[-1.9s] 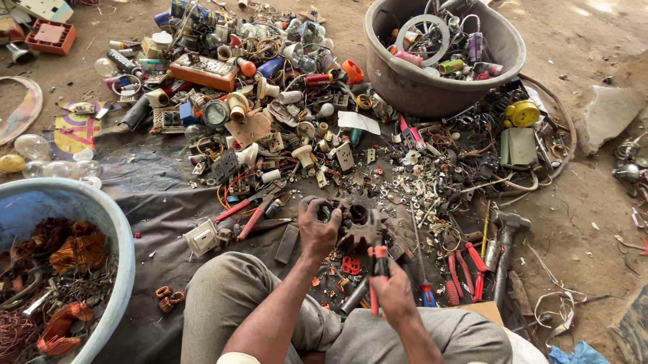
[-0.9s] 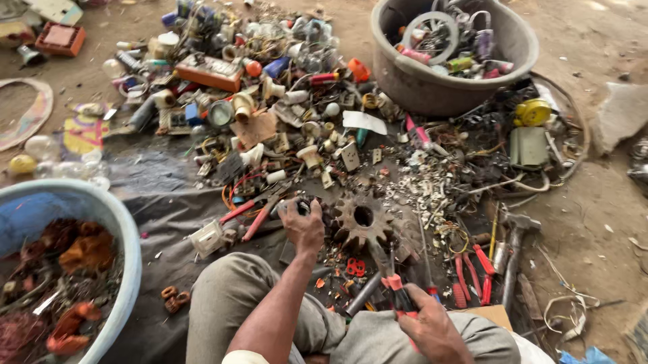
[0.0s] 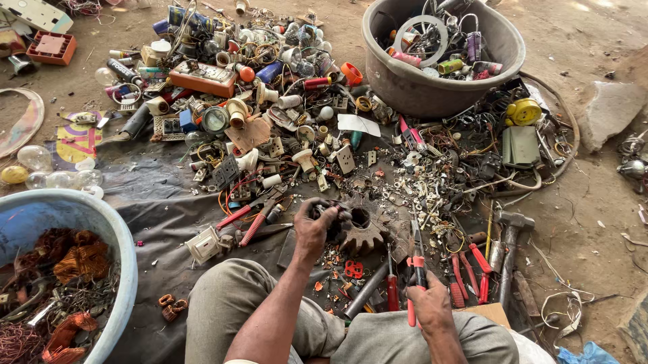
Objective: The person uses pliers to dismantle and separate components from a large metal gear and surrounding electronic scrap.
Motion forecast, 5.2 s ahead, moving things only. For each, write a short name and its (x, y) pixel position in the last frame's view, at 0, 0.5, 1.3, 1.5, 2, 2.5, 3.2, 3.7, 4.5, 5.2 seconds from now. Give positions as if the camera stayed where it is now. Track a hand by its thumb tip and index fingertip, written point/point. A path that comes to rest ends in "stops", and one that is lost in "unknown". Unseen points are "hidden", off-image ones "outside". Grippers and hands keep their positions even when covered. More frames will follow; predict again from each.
red and black handled pliers: (416, 265) (417, 265) (399, 282) (415, 265) (385, 274) (363, 279) (366, 278) (369, 276) (366, 278) (383, 267)
small black motor stator with wire windings: (327, 217) (330, 227) (313, 217) (312, 217) (310, 216) (321, 226) (320, 218) (323, 222) (339, 229) (348, 235)
left hand: (333, 211)/(329, 208) (330, 212)/(329, 210) (327, 208)/(323, 210) (324, 206)/(320, 208) (319, 203)/(314, 207) (313, 206)/(320, 208) (327, 207)/(326, 210) (337, 213)/(328, 213) (323, 207)/(335, 212) (347, 225)/(351, 218)
right hand: (409, 292)/(408, 279) (410, 291)/(404, 269) (406, 310)/(399, 285) (420, 297)/(411, 271) (396, 305)/(386, 285) (365, 316)/(360, 287) (366, 313)/(364, 290) (369, 310)/(366, 284) (370, 311)/(361, 286) (377, 302)/(374, 281)

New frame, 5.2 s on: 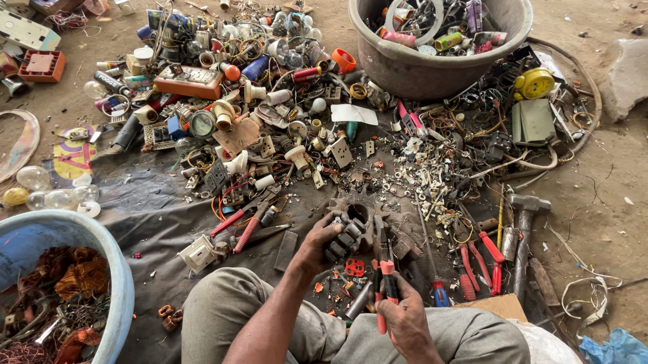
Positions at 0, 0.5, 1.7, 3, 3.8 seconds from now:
red and black handled pliers: (384, 267) (387, 269) (369, 282) (362, 291) (387, 285)
small black motor stator with wire windings: (343, 237) (345, 238) (326, 233) (333, 233) (327, 236)
left hand: (340, 227)/(345, 218) (360, 255)/(351, 222) (336, 237)/(325, 212) (349, 253)/(331, 213) (327, 221)/(337, 211)
right hand: (379, 304)/(375, 281) (382, 304)/(378, 281) (366, 319)/(360, 289) (378, 327)/(361, 301) (401, 323)/(378, 288)

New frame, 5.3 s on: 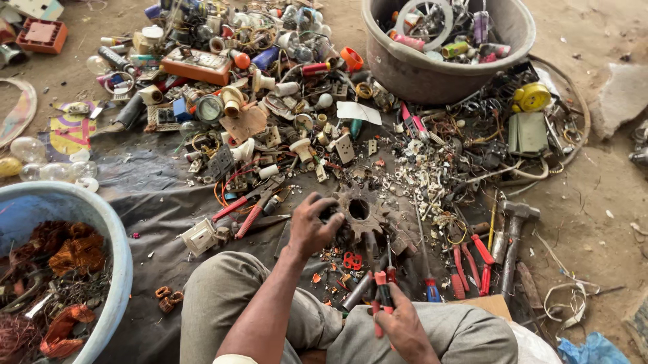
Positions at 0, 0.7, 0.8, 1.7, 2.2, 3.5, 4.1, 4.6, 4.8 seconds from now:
small black motor stator with wire windings: (326, 214) (333, 224) (334, 224) (342, 224) (346, 225) (339, 224) stops
left hand: (340, 215)/(336, 205) (346, 224)/(347, 212) (344, 225)/(348, 212) (353, 226)/(352, 211) (353, 232)/(357, 215) (332, 208)/(340, 209) (343, 211)/(343, 206) (343, 212)/(344, 213) (343, 213)/(345, 217)
right hand: (378, 315)/(371, 298) (394, 324)/(383, 307) (393, 322)/(383, 305) (376, 313)/(371, 291) (381, 316)/(378, 297) (390, 309)/(385, 277) (389, 300)/(394, 272) stops

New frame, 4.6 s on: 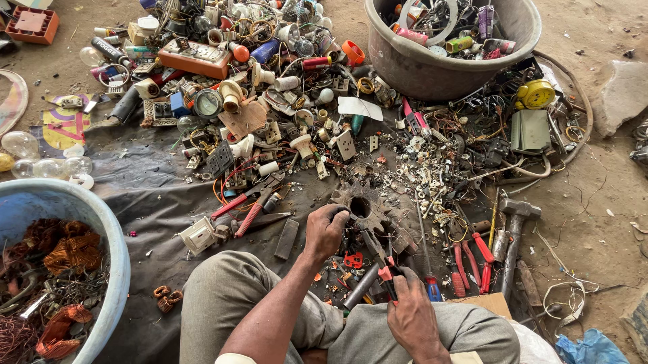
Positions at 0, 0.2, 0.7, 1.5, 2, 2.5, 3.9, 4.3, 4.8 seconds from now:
red and black handled pliers: (386, 270) (386, 271) (379, 286) (366, 291) (368, 287) (371, 285) (376, 283) (371, 279) (370, 277)
small black motor stator with wire windings: (337, 219) (338, 220) (347, 233) (338, 234) (338, 234) (340, 228) (342, 226) (334, 221) (338, 221)
left hand: (344, 212)/(345, 212) (345, 212)/(346, 216) (341, 218)/(359, 213) (334, 224)/(353, 220) (338, 222)/(352, 216) (342, 217)/(352, 211) (342, 214)/(349, 209) (340, 211)/(342, 203) (348, 213)/(341, 213)
right hand: (392, 301)/(396, 273) (393, 299)/(397, 274) (379, 317)/(371, 285) (367, 326)/(358, 292) (368, 322)/(361, 282) (367, 313)/(365, 303) (370, 317)/(362, 293) (369, 310)/(362, 298) (364, 308)/(360, 293)

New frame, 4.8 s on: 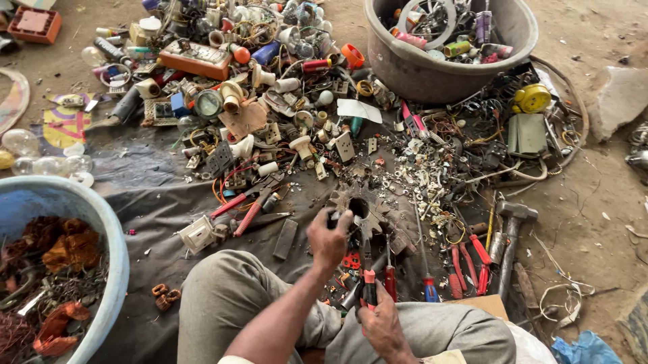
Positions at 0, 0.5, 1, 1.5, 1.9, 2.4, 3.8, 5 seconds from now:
red and black handled pliers: (369, 276) (364, 288) (389, 266) (426, 274) (417, 262) (411, 265) (360, 255) (408, 258)
small black motor stator with wire windings: (337, 220) (346, 230) (335, 225) (317, 224) (302, 207) (309, 210) (322, 209) (296, 202)
left hand: (347, 213)/(340, 213) (336, 210)/(345, 212) (351, 220)/(348, 222) (318, 194)/(320, 204) (312, 193)/(306, 207) (315, 191)/(314, 203) (326, 190)/(325, 203) (295, 183)/(300, 191)
right hand: (362, 307)/(359, 292) (361, 314)/(353, 279) (382, 300)/(380, 269) (411, 289)/(420, 273) (404, 287)/(404, 260) (410, 302)/(410, 282) (357, 284)/(353, 276) (393, 279)/(395, 261)

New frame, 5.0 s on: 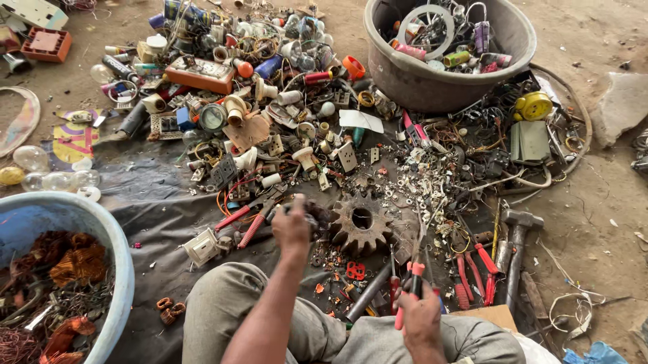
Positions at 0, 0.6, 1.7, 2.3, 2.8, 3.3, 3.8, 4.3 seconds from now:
red and black handled pliers: (414, 271) (384, 277) (377, 284) (408, 270) (398, 278) (366, 279) (366, 274) (375, 280)
small black motor stator with wire windings: (301, 215) (323, 223) (318, 220) (325, 232) (314, 224) (316, 223) (323, 225) (312, 217)
left hand: (299, 197)/(304, 205) (335, 209)/(325, 221) (327, 206)/(321, 221) (318, 203)/(324, 210) (318, 208)/(319, 221) (321, 205)/(323, 219) (329, 209)/(331, 222) (324, 203)/(314, 217)
right hand: (399, 292)/(401, 274) (384, 313)/(377, 283) (374, 311)/(368, 287) (399, 292)/(398, 278) (398, 308)/(390, 290) (373, 314)/(361, 290) (368, 306)/(361, 291) (377, 314)/(367, 292)

